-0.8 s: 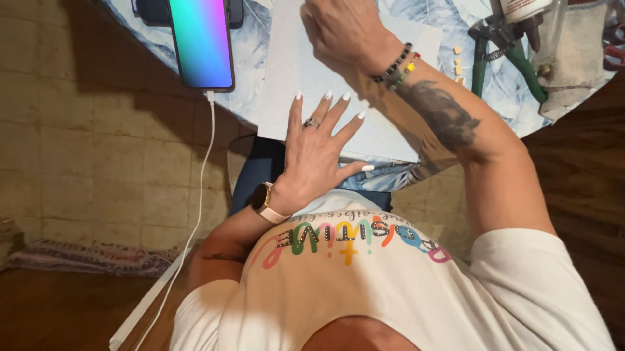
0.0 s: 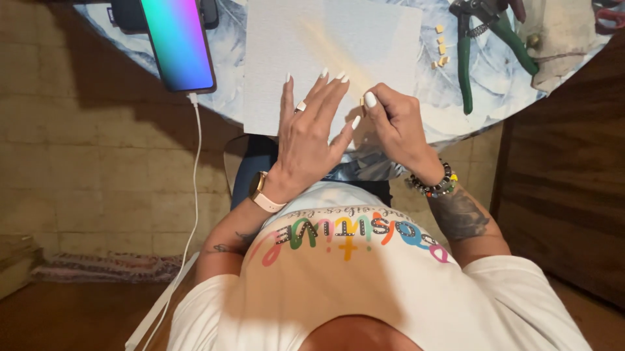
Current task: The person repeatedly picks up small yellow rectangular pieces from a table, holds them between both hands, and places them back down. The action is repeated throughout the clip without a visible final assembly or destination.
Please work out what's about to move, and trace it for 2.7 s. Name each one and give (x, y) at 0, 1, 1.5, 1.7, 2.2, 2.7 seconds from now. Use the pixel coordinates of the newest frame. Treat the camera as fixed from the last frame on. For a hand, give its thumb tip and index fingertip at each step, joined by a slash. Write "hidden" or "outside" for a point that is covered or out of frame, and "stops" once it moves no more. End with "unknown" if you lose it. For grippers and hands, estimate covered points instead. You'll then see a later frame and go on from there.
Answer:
left hand: (355, 120)/(349, 81) (357, 119)/(363, 101) (354, 131)/(349, 100) (354, 145)/(347, 107) stops
right hand: (368, 96)/(364, 113) (368, 101)/(363, 114) (357, 94)/(362, 105) (319, 40)/(335, 42) (371, 102)/(378, 104) (301, 24)/(323, 32)

